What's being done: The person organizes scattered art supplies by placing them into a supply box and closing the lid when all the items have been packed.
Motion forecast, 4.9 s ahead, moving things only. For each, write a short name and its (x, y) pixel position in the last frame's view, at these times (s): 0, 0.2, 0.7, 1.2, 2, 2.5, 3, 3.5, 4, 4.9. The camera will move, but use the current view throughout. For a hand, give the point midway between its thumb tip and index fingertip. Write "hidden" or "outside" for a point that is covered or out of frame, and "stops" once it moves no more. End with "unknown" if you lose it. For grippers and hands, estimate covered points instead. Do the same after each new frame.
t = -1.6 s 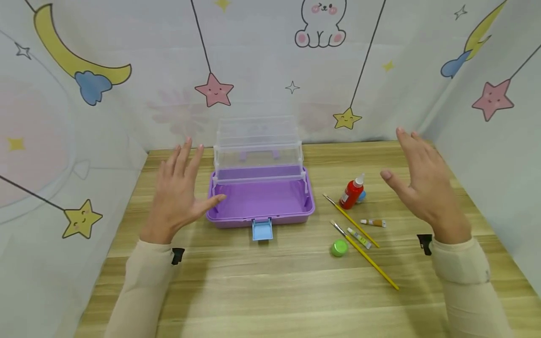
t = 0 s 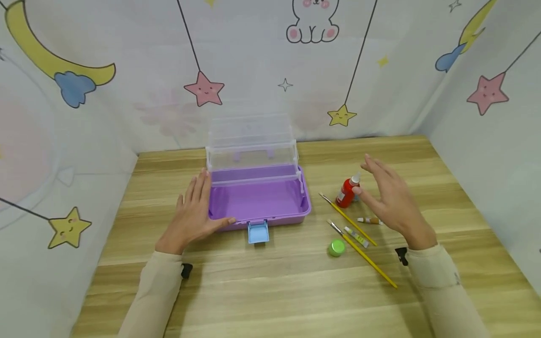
right hand: (354, 173) (351, 176) (345, 184) stops

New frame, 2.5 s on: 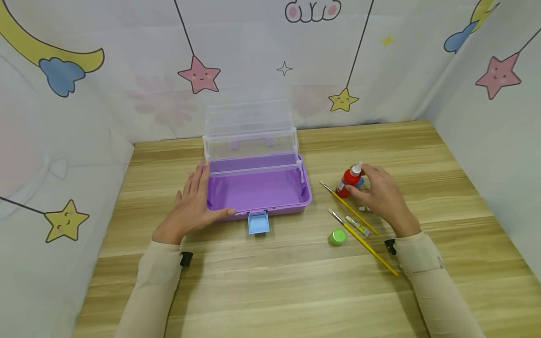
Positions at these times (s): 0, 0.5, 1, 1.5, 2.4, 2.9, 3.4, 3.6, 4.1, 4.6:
red glue bottle with white nozzle: (349, 180) (349, 180) (349, 181) (348, 180) (350, 180) (350, 177) (346, 173) (344, 170) (336, 167) (325, 165)
right hand: (346, 179) (345, 180) (344, 180) (343, 179) (345, 177) (345, 175) (342, 172) (339, 170) (330, 166) (319, 164)

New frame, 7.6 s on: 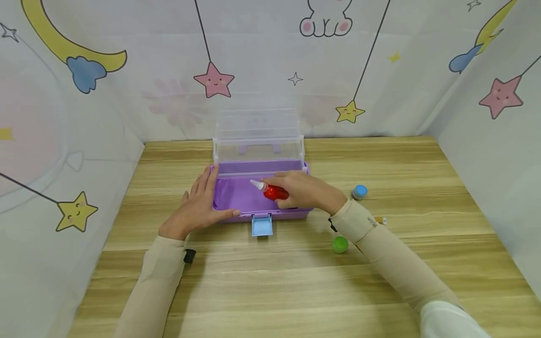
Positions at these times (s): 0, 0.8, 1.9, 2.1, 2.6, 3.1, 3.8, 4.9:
red glue bottle with white nozzle: (274, 192) (279, 199) (277, 204) (277, 204) (284, 199) stops
right hand: (265, 192) (271, 199) (273, 201) (274, 199) (280, 195) (298, 189) (322, 187) (342, 199)

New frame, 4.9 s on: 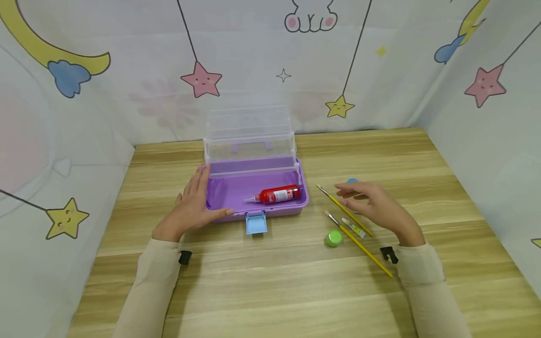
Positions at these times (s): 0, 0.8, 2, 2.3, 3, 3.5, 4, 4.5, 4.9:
long yellow flat paintbrush: (358, 244) (358, 244) (358, 244) (358, 244) (359, 244) (354, 238) (360, 226) (354, 203) (344, 188)
right hand: (333, 194) (337, 204) (339, 216) (341, 221) (338, 232) (342, 234) (348, 223) (342, 200) (330, 186)

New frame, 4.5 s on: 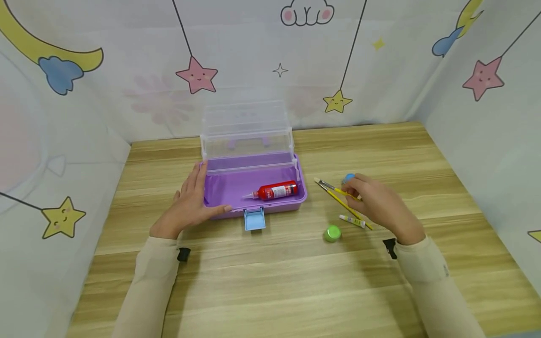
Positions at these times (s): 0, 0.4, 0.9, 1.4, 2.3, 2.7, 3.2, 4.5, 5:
long yellow flat paintbrush: (353, 198) (342, 184) (316, 170) (295, 161) (261, 159) (257, 161) (253, 160) (252, 168) (252, 168)
right hand: (340, 196) (328, 182) (302, 170) (281, 163) (249, 163) (244, 163) (237, 163) (256, 159) (272, 162)

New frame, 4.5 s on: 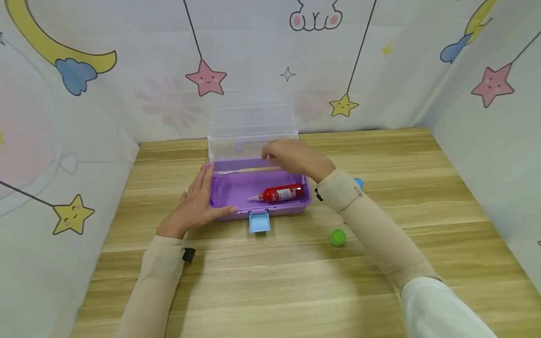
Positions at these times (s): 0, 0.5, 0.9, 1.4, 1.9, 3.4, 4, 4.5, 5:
thin yellow paintbrush: (347, 204) (347, 204) (347, 204) (347, 204) (347, 204) (340, 197) (338, 189) (336, 175) (323, 161)
right hand: (262, 161) (278, 164) (294, 170) (316, 183) (325, 186) (325, 195) (324, 189) (319, 177) (304, 165)

